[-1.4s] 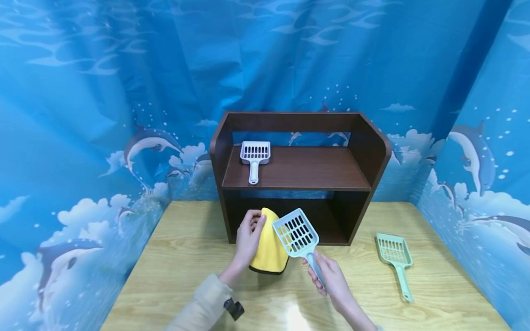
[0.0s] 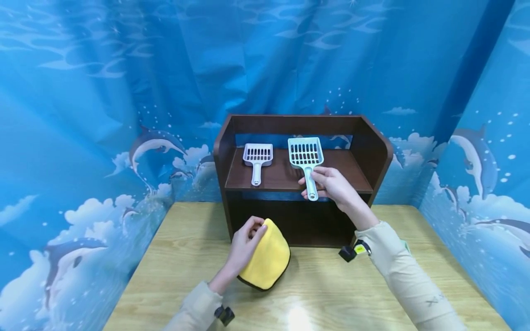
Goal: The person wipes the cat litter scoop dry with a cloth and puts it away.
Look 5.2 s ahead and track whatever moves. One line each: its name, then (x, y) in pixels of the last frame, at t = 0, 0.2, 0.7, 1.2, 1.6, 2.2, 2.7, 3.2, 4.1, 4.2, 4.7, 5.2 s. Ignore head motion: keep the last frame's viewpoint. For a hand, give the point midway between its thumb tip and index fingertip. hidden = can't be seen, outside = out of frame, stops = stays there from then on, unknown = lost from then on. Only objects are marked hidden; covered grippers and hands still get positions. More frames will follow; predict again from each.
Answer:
light green litter scoop: (406, 248) (406, 248) (406, 248) (406, 248) (406, 248) (406, 248) (406, 248) (389, 254) (364, 254) (356, 253) (326, 245) (303, 246)
left hand: (266, 226) (267, 226) (267, 228) (267, 228) (266, 228) (267, 229) (267, 230) (265, 229) (266, 228) (266, 228) (264, 222) (284, 222)
right hand: (307, 172) (303, 169) (302, 171) (325, 168) (349, 185) (386, 230) (414, 266) (400, 275) (374, 279) (367, 279) (334, 267) (306, 262)

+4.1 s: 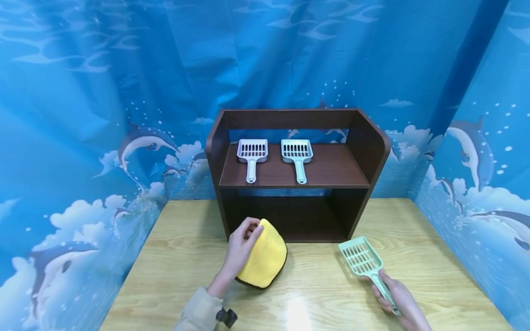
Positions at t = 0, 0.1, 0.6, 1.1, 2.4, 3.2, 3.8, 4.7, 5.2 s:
light green litter scoop: (367, 265) (359, 265) (325, 252) (299, 251) (297, 248) (299, 254) (300, 254) (296, 246) (287, 255)
yellow cloth with dark edge: (263, 255) (263, 255) (260, 249) (269, 248) (267, 231) (259, 263) (262, 236) (266, 258) (264, 256)
left hand: (262, 226) (262, 226) (260, 220) (280, 220) (301, 243) (282, 237) (287, 245) (270, 223) (270, 220)
right hand: (371, 274) (365, 274) (332, 263) (304, 259) (299, 255) (306, 262) (307, 260) (304, 256) (298, 263)

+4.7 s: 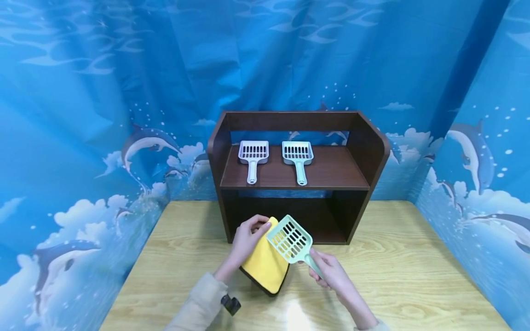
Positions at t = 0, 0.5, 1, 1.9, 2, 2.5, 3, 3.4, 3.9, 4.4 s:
light green litter scoop: (296, 246) (287, 254) (291, 249) (279, 265) (279, 265) (292, 260) (302, 235) (300, 233) (301, 228) (301, 228)
yellow cloth with dark edge: (266, 258) (264, 257) (262, 259) (277, 249) (277, 249) (262, 248) (269, 254) (271, 244) (282, 253) (283, 256)
left hand: (271, 224) (271, 221) (268, 225) (297, 240) (299, 242) (280, 227) (274, 224) (269, 216) (278, 225) (278, 225)
right hand: (304, 257) (298, 264) (302, 258) (293, 266) (291, 266) (307, 262) (314, 244) (308, 246) (303, 241) (303, 243)

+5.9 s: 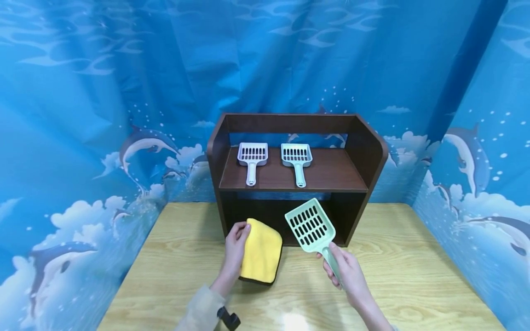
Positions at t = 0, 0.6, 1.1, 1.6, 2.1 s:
light green litter scoop: (315, 234) (338, 185) (338, 159) (334, 159) (330, 160)
yellow cloth with dark edge: (261, 252) (247, 258) (234, 261) (228, 264) (220, 270)
left hand: (249, 225) (231, 231) (216, 235) (207, 239) (202, 246)
right hand: (324, 250) (343, 201) (339, 166) (334, 164) (335, 169)

